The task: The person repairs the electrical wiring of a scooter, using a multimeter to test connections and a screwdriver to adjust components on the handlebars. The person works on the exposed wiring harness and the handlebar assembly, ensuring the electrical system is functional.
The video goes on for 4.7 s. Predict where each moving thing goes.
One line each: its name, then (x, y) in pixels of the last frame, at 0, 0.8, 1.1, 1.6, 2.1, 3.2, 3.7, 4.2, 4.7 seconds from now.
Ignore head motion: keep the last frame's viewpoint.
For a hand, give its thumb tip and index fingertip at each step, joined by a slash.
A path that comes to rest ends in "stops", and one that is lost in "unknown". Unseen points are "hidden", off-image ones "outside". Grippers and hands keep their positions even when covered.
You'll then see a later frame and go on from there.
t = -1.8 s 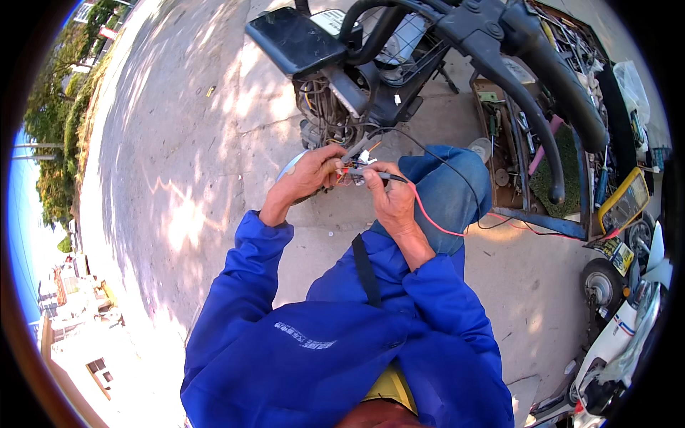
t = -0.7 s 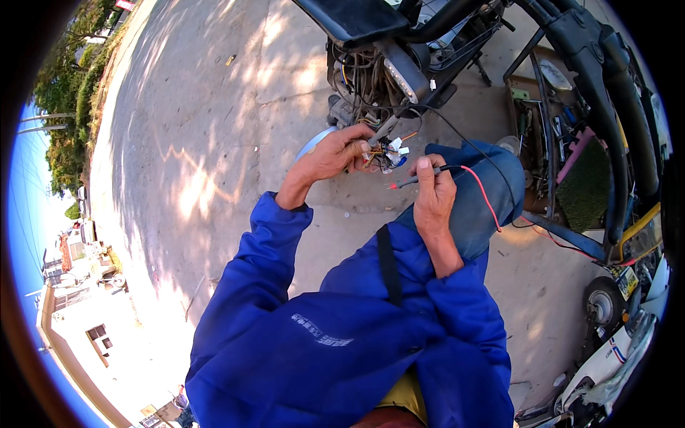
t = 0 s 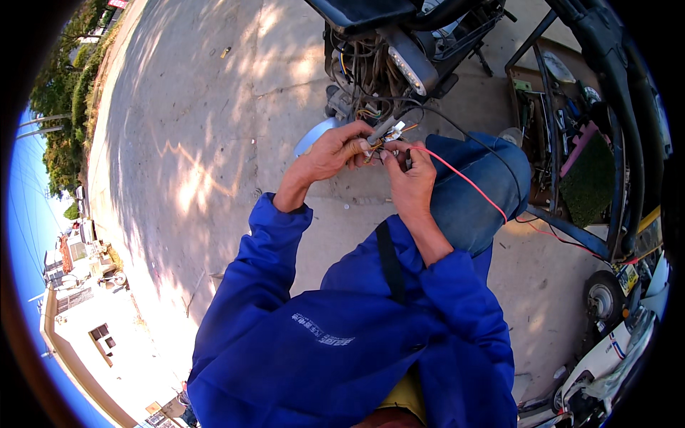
grey test probe with red lead: (408, 159) (386, 158) (387, 161) (383, 174) (425, 161) (411, 168) (409, 173) stops
grey test probe with black lead: (383, 128) (387, 122) (387, 123) (381, 124) (403, 138) (411, 157) stops
left hand: (368, 142)/(374, 141) (370, 137)/(375, 138) (369, 140)/(374, 139) (370, 141)/(377, 139) (380, 148)/(386, 145) (373, 153)/(378, 136) (373, 150)/(364, 130) (382, 151)/(372, 135) (381, 152)/(371, 145)

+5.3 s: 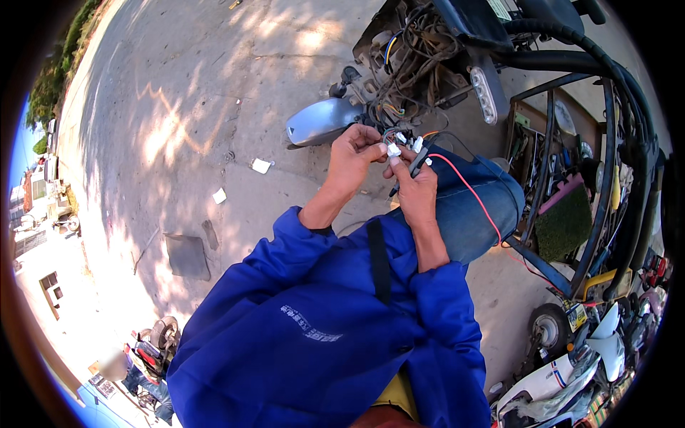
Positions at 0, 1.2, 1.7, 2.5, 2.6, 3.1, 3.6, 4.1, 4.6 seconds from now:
grey test probe with black lead: (417, 162) (420, 147) (420, 147) (422, 155) (425, 155) (423, 158) stops
white plug on black cable: hidden (390, 150) (386, 149) (364, 124) (370, 129) (368, 137) (360, 144) (356, 140) (356, 137)
left hand: (383, 146)/(380, 137) (385, 149)/(388, 144) (383, 147)/(387, 144) (360, 122)/(366, 120) (364, 125)/(371, 122) (363, 135)/(372, 128) (361, 141)/(368, 136) (354, 139)/(366, 131) (353, 136)/(367, 128)

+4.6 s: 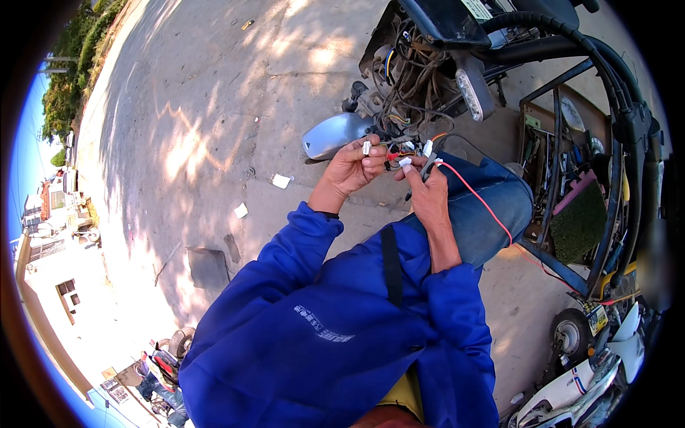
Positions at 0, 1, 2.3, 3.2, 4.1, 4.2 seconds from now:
white plug on black cable: (366, 148) (396, 170) (396, 169) (402, 154) (402, 160) (401, 160)
left hand: (363, 147)/(376, 139) (392, 168)/(395, 149) (392, 170)/(393, 156) (394, 154)/(397, 147) (396, 161)/(395, 158) (396, 161)/(395, 158)

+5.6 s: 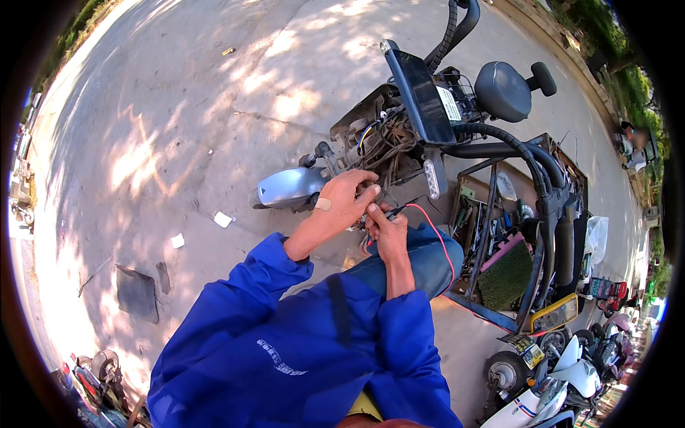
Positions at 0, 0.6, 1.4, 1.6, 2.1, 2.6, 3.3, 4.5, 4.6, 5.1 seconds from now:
left hand: (374, 192)/(371, 177) (392, 178)/(385, 162) (401, 136)/(390, 125) (402, 132)/(392, 128) (398, 136)/(392, 125) (399, 125)/(396, 119) (399, 133)/(394, 135) (391, 128)/(392, 123) (388, 124)/(390, 123) (398, 129)/(394, 122)

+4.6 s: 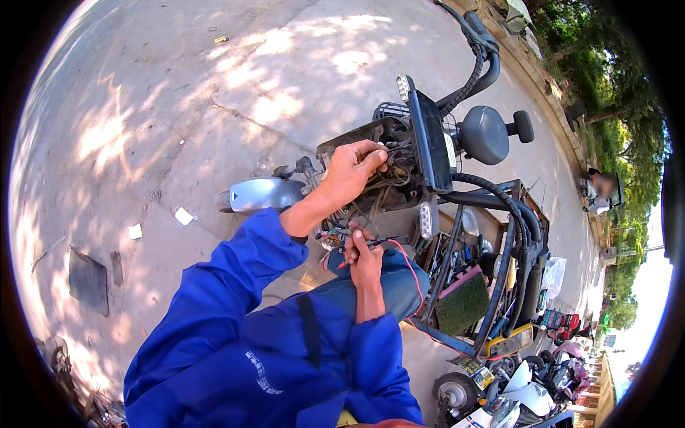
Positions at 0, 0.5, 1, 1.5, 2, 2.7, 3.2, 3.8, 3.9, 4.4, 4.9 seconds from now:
grey test probe with red lead: (365, 247) (365, 248) (364, 244) (363, 242) (464, 309) hidden hidden hidden hidden hidden hidden
grey test probe with black lead: (367, 243) (367, 244) (364, 240) (362, 237) (480, 308) hidden hidden hidden hidden hidden hidden
yellow multimeter: (510, 342) (510, 342) (510, 342) (510, 342) (510, 342) (510, 342) (510, 342) (510, 342) (510, 342) (498, 338) (494, 341)
left hand: (386, 157)/(385, 155) (393, 163)/(389, 154) (399, 169)/(384, 126) (407, 159)/(406, 113) (416, 182)/(426, 139) (397, 172)/(419, 140) (425, 164)/(428, 140) (430, 153)/(434, 127) (433, 155)/(436, 132) (428, 147)/(434, 130) (432, 151)/(435, 132)
right hand: (356, 232)/(351, 226) (357, 232)/(351, 226) (357, 231)/(351, 223) (363, 230)/(357, 222) (492, 304)/(484, 287) (528, 288)/(522, 290) (513, 313)/(501, 303) (472, 322)/(480, 318) (478, 326)/(486, 321) (490, 313)/(498, 311) (489, 314)/(501, 309)

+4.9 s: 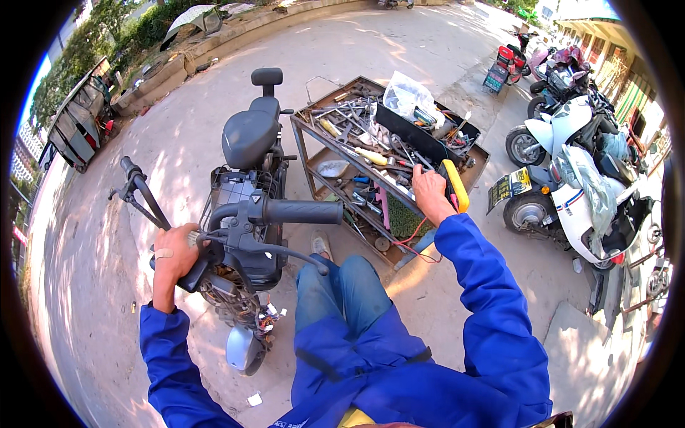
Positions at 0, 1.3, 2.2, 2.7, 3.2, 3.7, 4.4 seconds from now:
yellow multimeter: (454, 186) (435, 192) (444, 193) (442, 188) (445, 196) (445, 196) hidden
long screwdriver with dark teal handle: hidden (472, 150) (481, 177) (437, 183) (303, 215) (263, 214) (263, 232)
left hand: (204, 242)/(195, 230) (203, 240)/(194, 228) (199, 241)/(193, 228) (193, 246)/(192, 229) (194, 250)/(185, 237) (194, 246)/(186, 240) (188, 242)/(182, 239)
right hand: (421, 183)/(422, 167) (451, 176)/(457, 162) (462, 182)/(476, 175) (445, 201)/(451, 179) (322, 205)/(325, 204) (276, 197)/(277, 198) (275, 215)/(277, 215)

